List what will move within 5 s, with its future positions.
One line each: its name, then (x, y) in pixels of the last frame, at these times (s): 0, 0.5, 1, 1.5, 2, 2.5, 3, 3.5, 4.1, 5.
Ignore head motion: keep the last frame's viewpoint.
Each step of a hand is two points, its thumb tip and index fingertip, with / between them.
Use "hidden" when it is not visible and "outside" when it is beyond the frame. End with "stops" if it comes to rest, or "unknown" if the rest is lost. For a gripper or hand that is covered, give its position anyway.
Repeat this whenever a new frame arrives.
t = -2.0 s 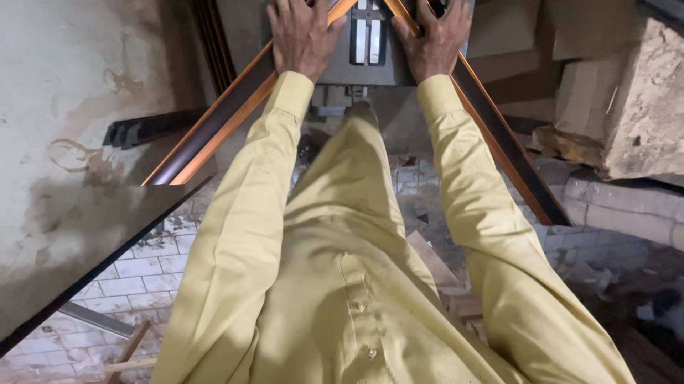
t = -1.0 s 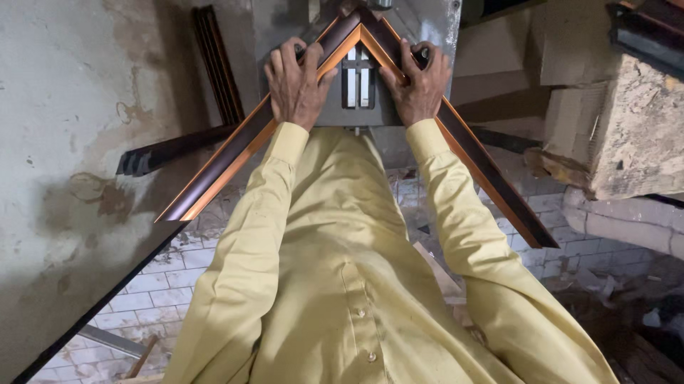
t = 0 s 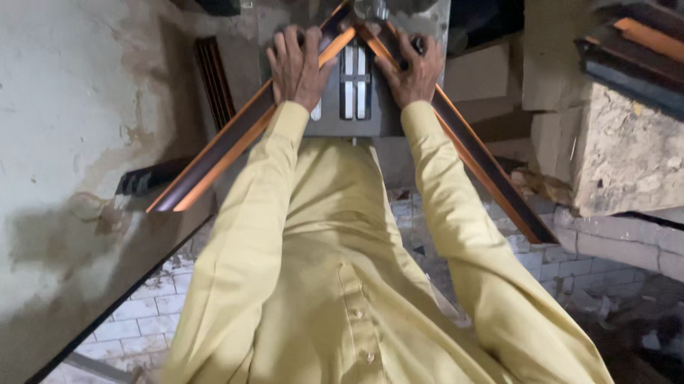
dark brown and orange frame moulding strip: (252, 115) (255, 122) (262, 123) (265, 124) (265, 122) (257, 120) (266, 157) (253, 162) (240, 167) (204, 96)
dark brown and orange frame moulding strip: (457, 130) (455, 133) (455, 136) (454, 139) (457, 141) (457, 143) (466, 159) (251, 211) (217, 208) (181, 168)
left hand: (336, 64)/(318, 38) (317, 92)/(281, 52) (303, 104)/(268, 87) (300, 112)/(269, 91) (303, 112)/(269, 95) (291, 122)/(259, 90) (252, 212)/(228, 174) (293, 229)/(244, 175) (192, 189)/(184, 189) (160, 170)/(143, 171)
right hand: (379, 64)/(402, 34) (378, 68)/(403, 38) (375, 72)/(403, 43) (373, 77)/(399, 48) (375, 77)/(401, 49) (388, 95)/(412, 62) (496, 187)/(502, 172) (271, 219)/(263, 212) (425, 213)/(419, 200) (463, 255)/(472, 235)

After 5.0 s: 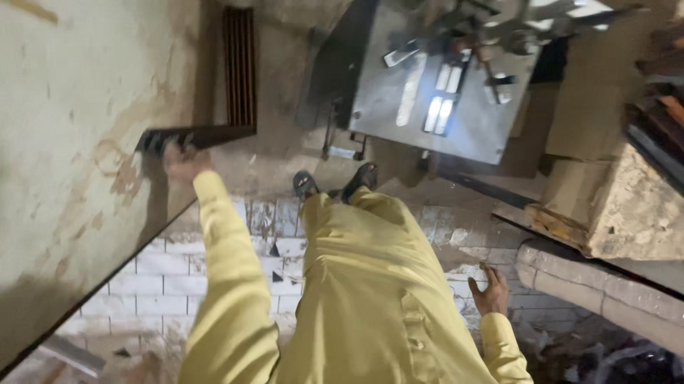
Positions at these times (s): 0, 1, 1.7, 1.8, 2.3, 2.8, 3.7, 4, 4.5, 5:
dark brown and orange frame moulding strip: hidden (673, 32) outside outside (432, 131) (320, 107) (312, 103) (309, 114) (311, 125) (314, 130)
dark brown and orange frame moulding strip: hidden (682, 176) (658, 218) (662, 238) (532, 199) (488, 182) (492, 167) (493, 175) (493, 179) (490, 180)
left hand: (186, 134)/(167, 131) (622, 69)/(638, 15) (643, 109)/(642, 90) (622, 142)/(620, 111) (361, 171)/(384, 134) (317, 131)/(310, 87) (395, 75)/(391, 37) (395, 82)/(394, 48) (398, 92)/(397, 57) (397, 98)/(390, 75)
right hand: (468, 275)/(480, 257) (650, 139)/(676, 185) (614, 214)/(633, 213) (608, 239)/(621, 238) (497, 225)/(560, 210) (455, 166)/(483, 136) (437, 89)/(468, 61) (438, 98)/(467, 73) (436, 106)/(465, 85) (433, 112)/(460, 90)

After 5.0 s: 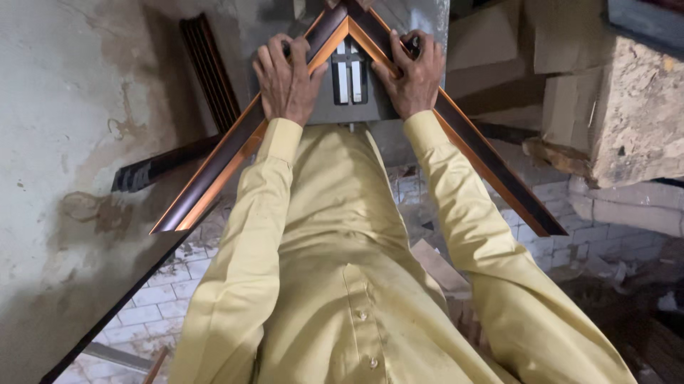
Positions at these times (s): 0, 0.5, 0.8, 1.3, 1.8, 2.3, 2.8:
dark brown and orange frame moulding strip: (248, 128) (249, 128) (250, 126) (246, 134) (245, 101) (246, 98) (250, 102)
dark brown and orange frame moulding strip: (457, 124) (455, 129) (458, 124) (457, 132) (465, 103) (464, 108) (462, 111)
left hand: (326, 67)/(303, 46) (325, 72)/(301, 56) (327, 71)/(304, 52) (325, 73)/(301, 54) (326, 37)/(301, 6) (290, 86)/(252, 53) (296, 75)/(261, 56)
right hand: (374, 67)/(393, 33) (372, 72)/(390, 39) (375, 70)/(393, 36) (374, 73)/(391, 38) (372, 32)/outside (371, 40)/(390, 3) (367, 43)/(391, 6)

